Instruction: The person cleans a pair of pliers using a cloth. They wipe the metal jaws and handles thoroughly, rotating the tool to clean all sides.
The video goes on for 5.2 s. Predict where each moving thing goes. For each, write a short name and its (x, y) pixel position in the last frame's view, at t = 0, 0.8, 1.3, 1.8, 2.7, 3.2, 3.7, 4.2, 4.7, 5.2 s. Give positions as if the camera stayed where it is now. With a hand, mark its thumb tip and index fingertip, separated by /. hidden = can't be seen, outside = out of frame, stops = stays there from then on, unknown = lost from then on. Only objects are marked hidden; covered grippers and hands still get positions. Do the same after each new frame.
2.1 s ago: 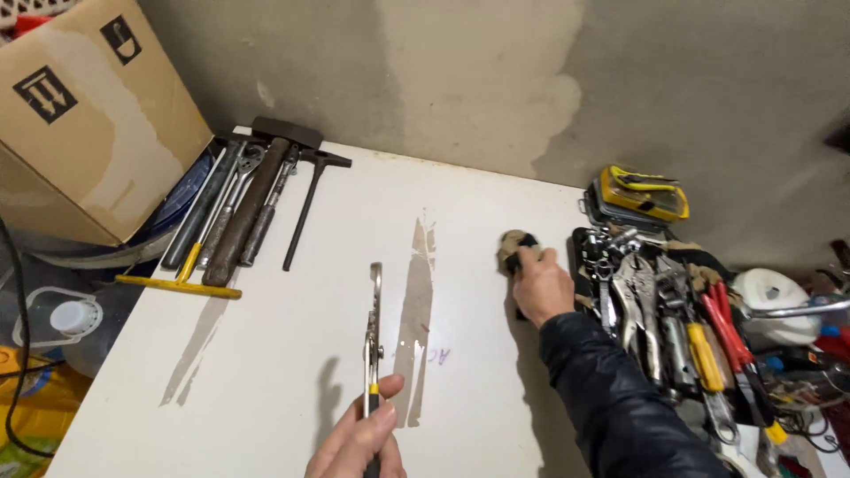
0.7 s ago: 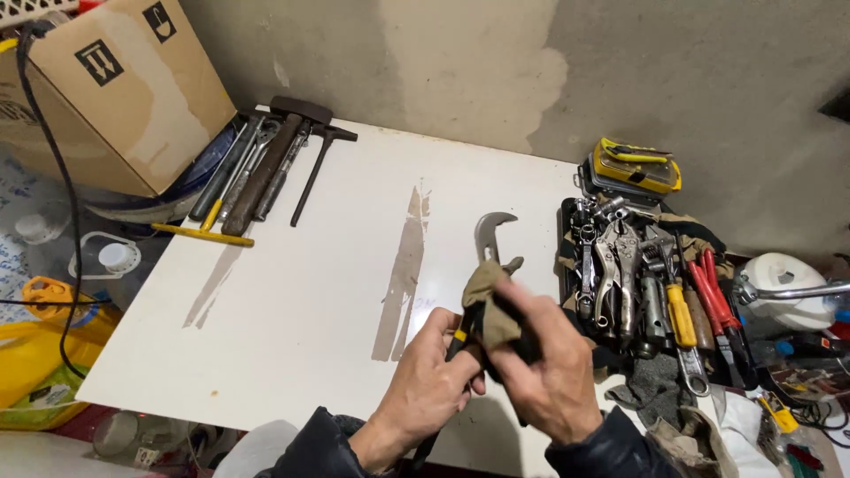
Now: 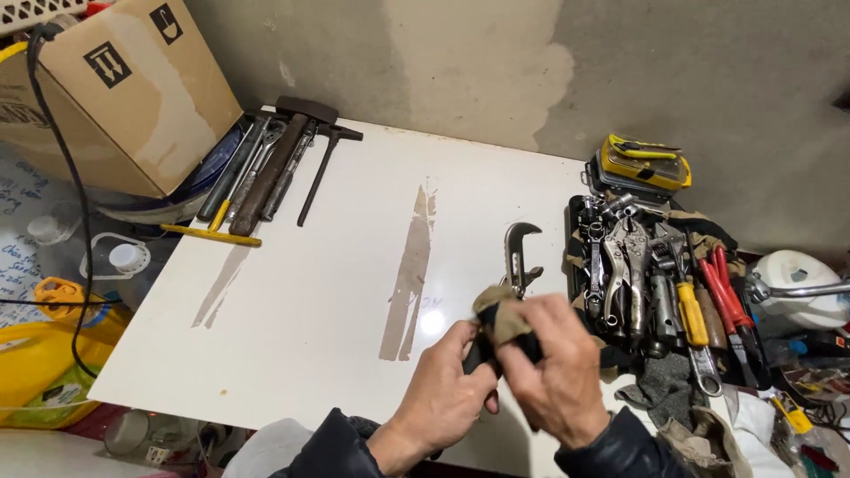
groove-joint pliers with black and yellow handles: (481, 339) (484, 341) (480, 337) (478, 327) (479, 337) (476, 334) (477, 331) (491, 310) (491, 318) (509, 329)
khaki and black cloth: (503, 325) (502, 319) (499, 328) (508, 319) (507, 341) (503, 344) (510, 340) (534, 311) (526, 319) (545, 290)
left hand: (488, 371)/(501, 351) (487, 366)/(487, 355) (484, 362)/(482, 354) (489, 355)/(496, 328) (481, 364)/(484, 346) (476, 367)/(477, 347) (486, 352)/(491, 329) (502, 345)/(505, 336) (495, 356)/(506, 337) (509, 376)/(518, 358)
right hand: (509, 336)/(508, 325) (507, 324)/(504, 322) (506, 335)/(503, 342) (511, 329)/(511, 284) (503, 339)/(494, 316) (501, 340)/(490, 319) (505, 335)/(495, 313) (522, 308)/(527, 299) (521, 313)/(514, 299) (552, 285)/(545, 265)

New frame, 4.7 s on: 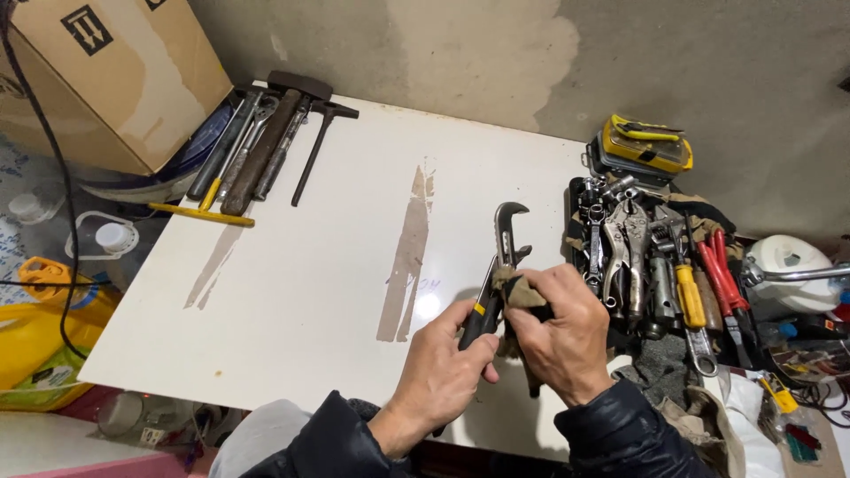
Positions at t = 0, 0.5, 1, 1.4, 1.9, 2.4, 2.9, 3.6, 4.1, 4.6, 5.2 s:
groove-joint pliers with black and yellow handles: (487, 299) (506, 310) (516, 319) (517, 320) (517, 321) (518, 324) (512, 319) (517, 326) (521, 327) (523, 322) (512, 336)
khaki and black cloth: (523, 299) (542, 270) (552, 267) (555, 270) (558, 273) (563, 272) (551, 270) (571, 274) (568, 284) (608, 277) (554, 291)
left hand: (492, 336)/(503, 317) (506, 355)/(515, 338) (510, 361)/(522, 340) (509, 363)/(518, 354) (508, 365)/(517, 353) (508, 366)/(519, 359) (499, 365)/(502, 367) (498, 372)/(509, 363) (499, 374)/(514, 360) (508, 366)/(516, 361) (493, 370)/(508, 339)
right hand: (518, 293)/(512, 279) (550, 266)/(542, 245) (567, 270)/(547, 241) (556, 261)/(550, 243) (559, 263)/(552, 246) (565, 258)/(561, 242) (552, 272)/(543, 249) (573, 251)/(573, 260) (570, 264)/(572, 274) (655, 238)/(631, 242) (600, 240)/(574, 248)

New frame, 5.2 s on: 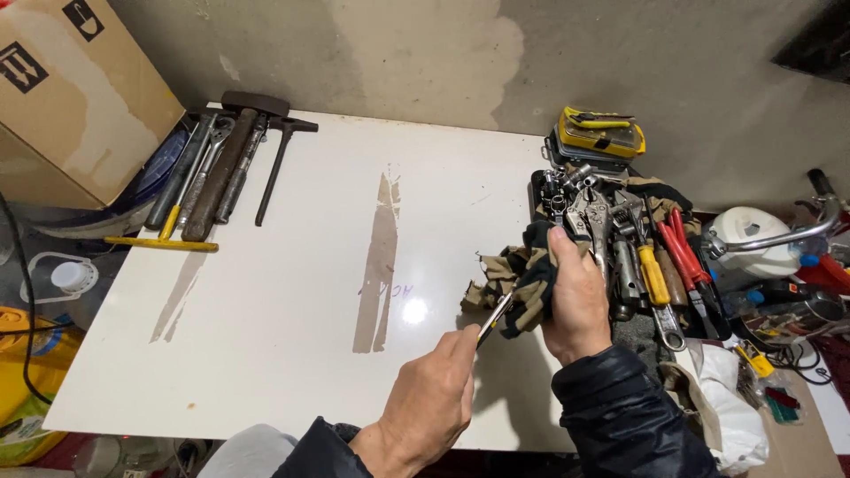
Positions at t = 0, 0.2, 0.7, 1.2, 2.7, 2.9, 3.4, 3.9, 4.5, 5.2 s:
groove-joint pliers with black and yellow handles: (483, 331) (483, 332) (493, 331) (486, 336) (485, 317) (461, 303) (461, 296) (456, 297) (464, 306) (457, 297)
khaki and black cloth: (518, 283) (522, 280) (535, 271) (531, 277) (539, 273) (521, 284) (492, 323) (482, 333) (541, 284) (505, 322)
left hand: (467, 366)/(479, 334) (462, 371)/(480, 329) (474, 370)/(488, 329) (467, 370)/(483, 331) (463, 364)/(478, 321) (453, 347)/(459, 314) (449, 344)/(459, 309) (444, 343)/(458, 308) (455, 352)/(462, 324) (445, 344)/(452, 314)
right hand: (557, 228)/(534, 239) (544, 234)/(530, 249) (585, 225)/(538, 226) (564, 231)/(534, 237) (578, 230)/(536, 238) (539, 258)/(547, 253) (515, 323)/(502, 279) (502, 315)/(507, 314) (588, 249)/(583, 245) (509, 299)/(514, 278)

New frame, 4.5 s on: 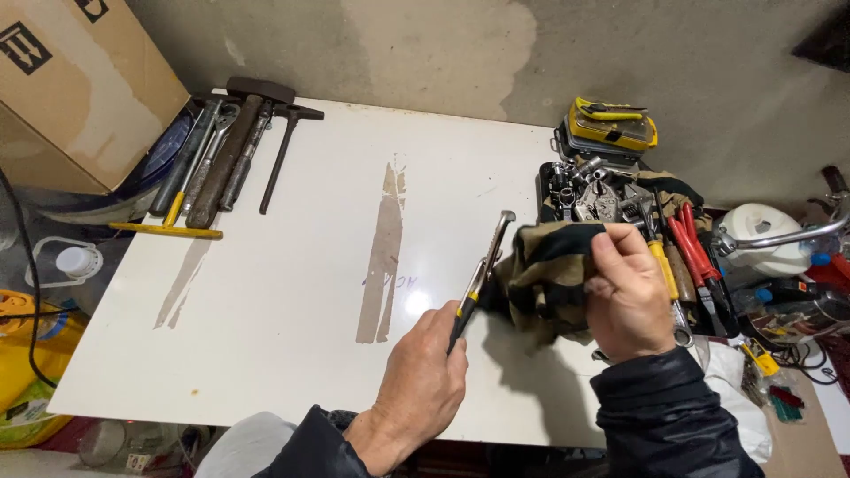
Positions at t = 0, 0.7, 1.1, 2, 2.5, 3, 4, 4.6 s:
groove-joint pliers with black and yellow handles: (469, 297) (462, 288) (467, 298) (480, 327) (502, 321) (488, 322) stops
khaki and black cloth: (547, 276) (510, 314) (528, 280) (531, 260) (561, 251) (557, 266) (570, 262) (572, 271)
left hand: (459, 343)/(467, 315) (449, 335)/(456, 305) (456, 344)/(465, 326) (465, 360)/(483, 321) (475, 365)/(497, 318) (466, 359)/(484, 314) (502, 372)/(480, 351) (500, 360)/(476, 360)
right hand: (597, 241)/(591, 237) (514, 291)/(520, 270) (524, 294)/(524, 257) (548, 239)/(532, 223) (570, 230)/(573, 200) (567, 257)/(566, 225) (568, 244)/(583, 211) (567, 245)/(569, 239)

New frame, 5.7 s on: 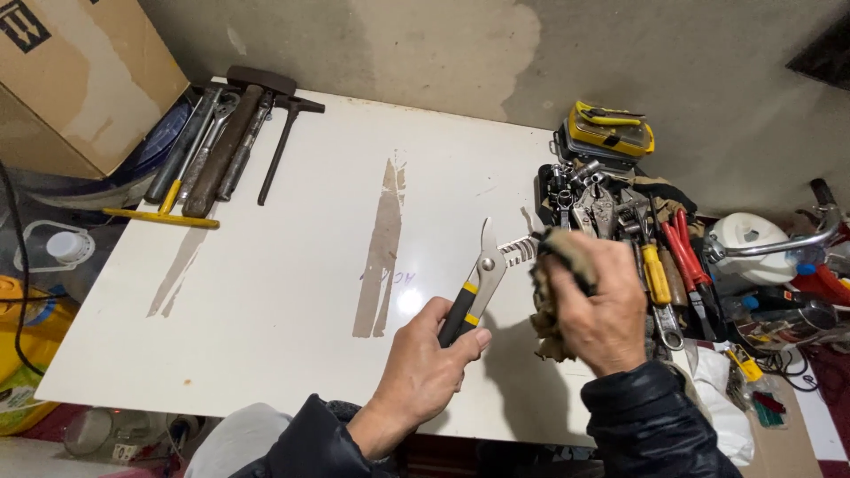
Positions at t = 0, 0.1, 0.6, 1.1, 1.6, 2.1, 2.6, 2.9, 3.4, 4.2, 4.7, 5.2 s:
groove-joint pliers with black and yellow handles: (473, 299) (473, 299) (475, 305) (472, 307) (474, 309) (470, 303) (474, 304) (471, 302) (473, 307) (460, 319) (449, 308) (438, 316)
khaki and black cloth: (556, 281) (540, 286) (528, 272) (518, 292) (520, 278) (507, 280) (517, 267) (510, 275) (509, 287) (500, 309) (483, 304) (470, 347)
left hand: (485, 329)/(473, 332) (477, 323)/(472, 332) (473, 330)/(468, 340) (474, 331)/(465, 343) (476, 330)/(467, 341) (470, 325)/(464, 338) (473, 331)/(463, 343) (471, 327)/(465, 337) (469, 330)/(465, 343) (452, 341)/(454, 348) (444, 334)/(450, 342) (442, 343)/(447, 341)
right hand: (560, 264)/(563, 234) (543, 271)/(544, 246) (536, 271)/(534, 249) (523, 280)/(524, 265) (529, 272)/(524, 252) (513, 264)/(514, 245) (523, 251)/(521, 240) (514, 259)/(514, 244) (517, 271)/(517, 256) (516, 276)/(514, 261) (485, 295)/(478, 279) (462, 312)/(453, 295)

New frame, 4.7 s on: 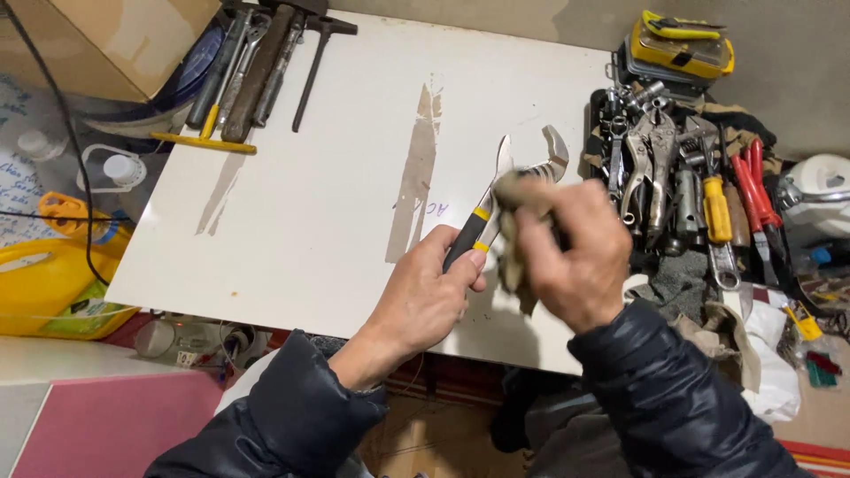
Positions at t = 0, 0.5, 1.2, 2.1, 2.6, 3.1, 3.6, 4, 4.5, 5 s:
groove-joint pliers with black and yellow handles: (482, 226) (470, 234) (491, 220) (490, 231) (496, 231) (491, 222) (496, 208) (489, 199) (490, 200) (497, 202)
khaki and black cloth: (519, 223) (502, 268) (512, 256) (524, 212) (535, 228) (519, 233) (515, 249) (510, 263) (517, 271) (519, 268)
left hand: (476, 251)/(482, 262) (473, 260)/(479, 261) (491, 257)/(488, 253) (484, 266)/(473, 266) (491, 261)/(493, 263) (490, 250)/(490, 258) (497, 239)/(501, 240) (492, 234)/(499, 229) (491, 234)/(499, 229) (496, 239)/(503, 230)
right hand: (522, 214)/(516, 196) (496, 232)/(487, 214) (505, 226)/(499, 213) (528, 172)/(527, 157) (540, 187)/(535, 193) (533, 185)/(533, 205) (528, 197)/(526, 216) (515, 205)/(519, 227) (508, 217)/(509, 229) (513, 219)/(511, 227)

